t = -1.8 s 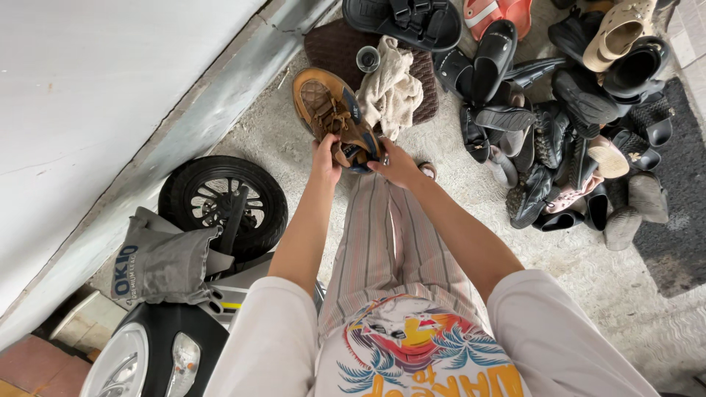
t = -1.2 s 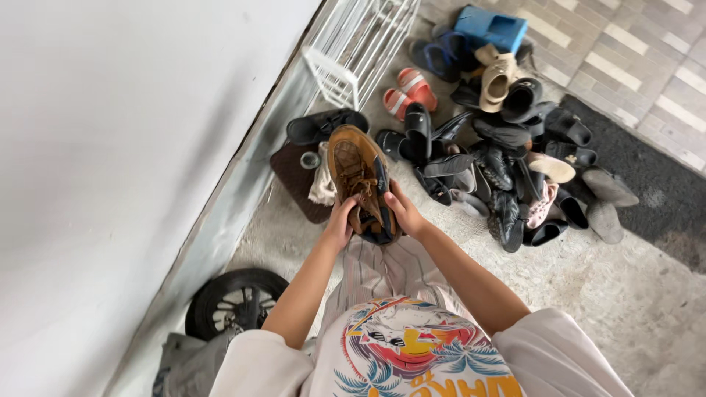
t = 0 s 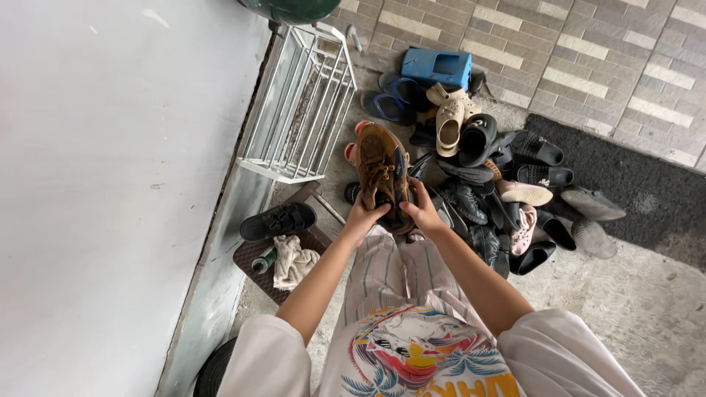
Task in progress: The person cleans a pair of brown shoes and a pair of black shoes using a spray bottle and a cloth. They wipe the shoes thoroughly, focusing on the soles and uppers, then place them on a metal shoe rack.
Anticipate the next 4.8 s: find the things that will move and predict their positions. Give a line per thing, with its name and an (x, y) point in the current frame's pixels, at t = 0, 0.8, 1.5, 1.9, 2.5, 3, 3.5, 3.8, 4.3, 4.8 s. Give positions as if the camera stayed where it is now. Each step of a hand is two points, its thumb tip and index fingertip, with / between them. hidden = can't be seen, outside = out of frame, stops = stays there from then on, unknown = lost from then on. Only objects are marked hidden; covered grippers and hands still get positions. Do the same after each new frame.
pair of brown shoes: (384, 176) (379, 100) (338, 69) (336, 72) (332, 58) (316, 55) stops
black strapped sandal: (420, 165) (420, 165) (420, 165) (420, 165) (420, 165) (420, 165) (420, 165) (420, 165) (420, 165) (444, 156)
left hand: (389, 204)/(376, 184) (375, 106)/(377, 107) (348, 80)/(338, 83) (353, 85)/(347, 84) (350, 73)/(346, 74) (376, 75)/(364, 67) (410, 91)/(407, 82) (425, 120)/(421, 110) (427, 151)/(424, 141) (426, 163)/(422, 155)
right hand: (402, 202)/(406, 178) (388, 103)/(396, 86) (356, 75)/(359, 61) (357, 86)/(362, 65) (362, 76)/(357, 49) (378, 77)/(369, 60) (427, 80)/(426, 85) (445, 117)/(442, 111) (449, 145)/(468, 126) (452, 149)/(465, 140)

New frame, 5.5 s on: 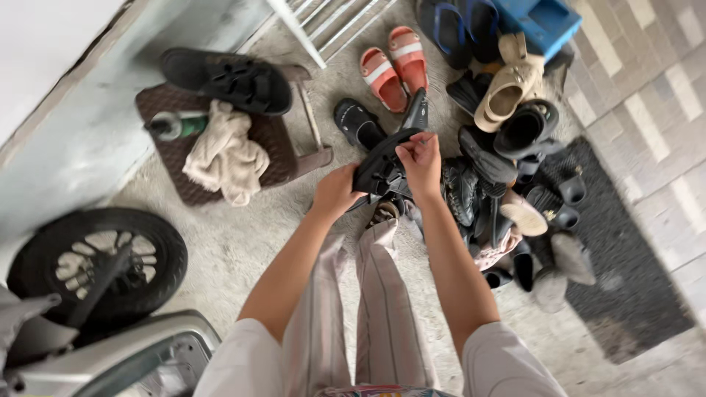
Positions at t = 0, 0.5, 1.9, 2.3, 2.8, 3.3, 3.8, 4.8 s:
black strapped sandal: (386, 163) (260, 202) (148, 116) (122, 87) (122, 81) (129, 101) (92, 83) (125, 101)
green spray bottle: (179, 126) (179, 126) (132, 145) (134, 157) (122, 160) (135, 142) (148, 186) (157, 213)
left hand: (370, 190)/(359, 165) (264, 231)/(243, 217) (150, 159)/(144, 138) (132, 138)/(115, 111) (139, 135)/(114, 108) (133, 144)/(113, 123) (91, 127)/(92, 112) (132, 157)/(110, 128)
right hand: (399, 149)/(412, 142) (304, 184)/(300, 171) (131, 119)/(151, 62) (123, 127)/(99, 72) (109, 116)/(86, 60) (116, 84)/(101, 24) (136, 148)/(127, 105) (154, 167)/(153, 131)

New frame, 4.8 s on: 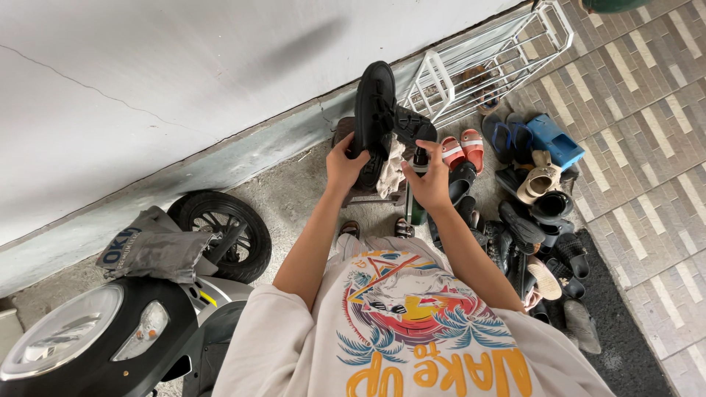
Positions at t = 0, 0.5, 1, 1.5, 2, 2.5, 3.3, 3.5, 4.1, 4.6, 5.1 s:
black strapped sandal: (374, 119) (389, 128) (392, 132) (387, 126) (354, 122) (369, 136) (314, 150) (313, 143) (307, 146) (351, 137) (372, 137)
green spray bottle: (417, 187) (423, 177) (450, 158) (450, 177) (436, 196) (454, 195) (364, 122) (354, 115) (337, 108) stops
beige cloth: (390, 169) (390, 169) (390, 169) (390, 169) (390, 169) (390, 169) (390, 169) (390, 169) (364, 177) (389, 146) (374, 130)
left hand: (367, 153)/(354, 132) (370, 164)/(362, 136) (371, 165)/(364, 143) (376, 144)/(368, 138) (377, 149)/(357, 143) (382, 174)/(360, 162) (307, 168)/(297, 157) (302, 163)/(295, 152) (297, 167)/(286, 153) (325, 167)/(327, 138) (350, 157)/(353, 131)
right hand: (404, 162)/(420, 140) (408, 150)/(422, 129) (443, 125)/(464, 107) (431, 151)/(449, 128) (407, 177)/(418, 149) (419, 173)/(434, 150) (364, 145)/(368, 122) (355, 139)/(356, 120) (365, 183)/(373, 168) (395, 130)/(415, 122) (364, 142)/(367, 131)

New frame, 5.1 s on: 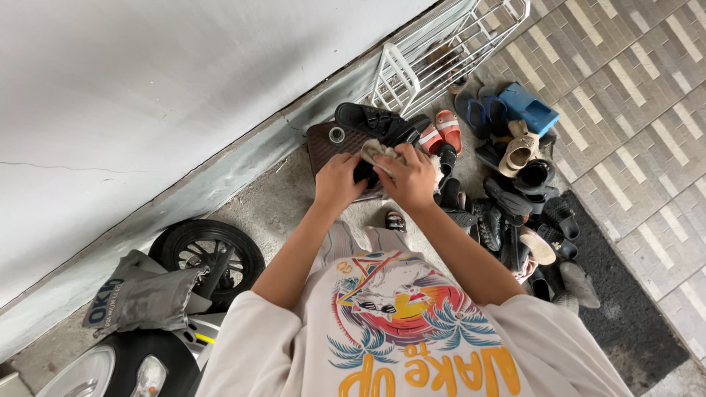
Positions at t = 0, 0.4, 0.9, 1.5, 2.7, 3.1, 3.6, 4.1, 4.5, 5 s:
black strapped sandal: (381, 157) (381, 159) (390, 144) (390, 154) (373, 172) (384, 167) (393, 158) (395, 126) (410, 148) (407, 128)
beige cloth: (383, 153) (408, 154) (392, 157) (409, 154) (444, 150) (443, 178) (460, 148) (422, 179) (459, 150) (428, 175)
left hand: (363, 181)/(361, 155) (364, 182)/(365, 157) (364, 176)/(363, 152) (364, 182)/(368, 156) (361, 189)/(351, 168) (363, 183)/(360, 158) (372, 174)/(372, 150) (381, 148)/(370, 126) (394, 171)/(389, 142) (393, 155)/(385, 127)
right hand: (376, 168)/(377, 157) (404, 137)/(407, 126) (382, 163)/(383, 156) (393, 160)/(395, 153) (420, 149)/(419, 132) (426, 165)/(430, 151) (458, 125)/(457, 114) (407, 163)/(424, 155) (455, 126)/(474, 121) (409, 159)/(418, 151)

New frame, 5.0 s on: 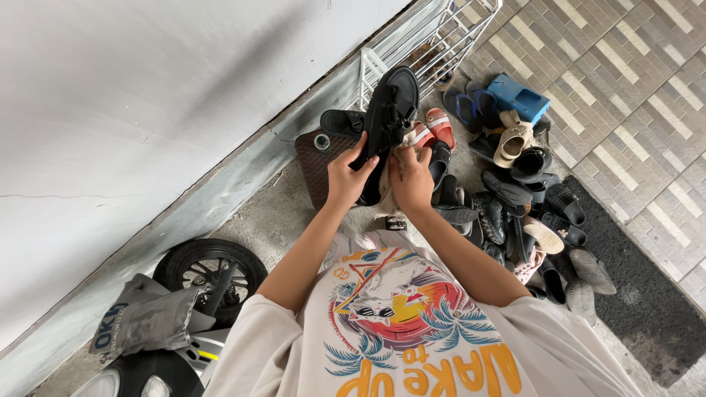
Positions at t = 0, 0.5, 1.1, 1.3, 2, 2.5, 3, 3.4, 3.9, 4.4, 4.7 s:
black strapped sandal: (386, 130) (386, 128) (372, 114) (382, 119) (391, 131) (387, 122) (394, 169) (395, 151) (408, 125) (424, 134) (404, 164)
beige cloth: (397, 171) (400, 165) (383, 174) (394, 178) (414, 162) (392, 203) (435, 160) (423, 166) (396, 197) (430, 190) (440, 190)
left hand: (376, 158)/(365, 132) (377, 159)/(365, 131) (361, 145)/(347, 123) (369, 147)/(356, 124) (371, 158)/(370, 150) (376, 151)/(361, 129) (374, 192)/(373, 172) (377, 177)/(370, 150) (391, 156)/(379, 128) (407, 167)/(398, 136) (407, 165)/(410, 129)
right hand: (393, 160)/(400, 151) (403, 146)/(408, 139) (388, 161)/(401, 154) (405, 157)/(412, 147) (428, 138)/(434, 128) (413, 169)/(417, 161) (450, 130)/(449, 122) (437, 142)/(443, 131) (409, 167)/(416, 156) (420, 175)/(432, 162) (424, 198)/(436, 167)

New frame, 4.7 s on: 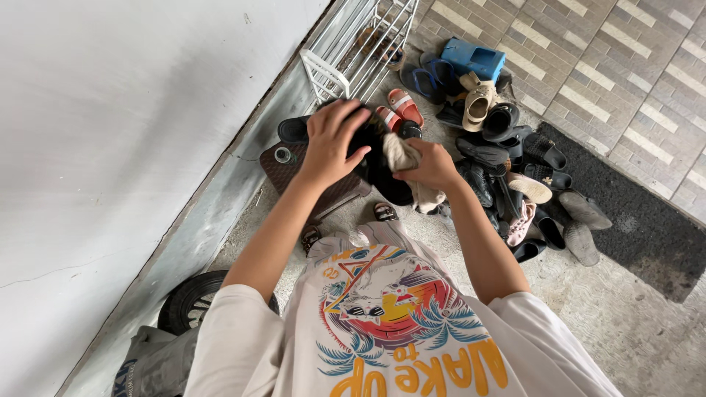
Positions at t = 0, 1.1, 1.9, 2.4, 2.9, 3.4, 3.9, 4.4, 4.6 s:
black strapped sandal: (368, 149) (353, 173) (356, 171) (344, 166) (342, 167) (348, 167) (356, 162) (361, 165) (354, 172)
beige cloth: (410, 168) (374, 147) (398, 152) (378, 143) (391, 151) (387, 148) (399, 157) (403, 149) (384, 159)
left hand: (371, 149)/(364, 112) (357, 170)/(337, 162) (346, 179)/(324, 183) (337, 171)/(317, 168) (332, 175)/(316, 173) (343, 179)/(326, 173) (344, 175)/(329, 164) (351, 176)/(337, 163) (354, 174)/(347, 163)
right hand: (396, 179)/(403, 145) (376, 153)/(375, 145) (406, 135)/(412, 129) (369, 155)/(370, 144) (389, 155)/(387, 149) (386, 155)/(388, 140) (393, 128)/(400, 127) (399, 139)/(412, 127) (365, 162)/(374, 153)

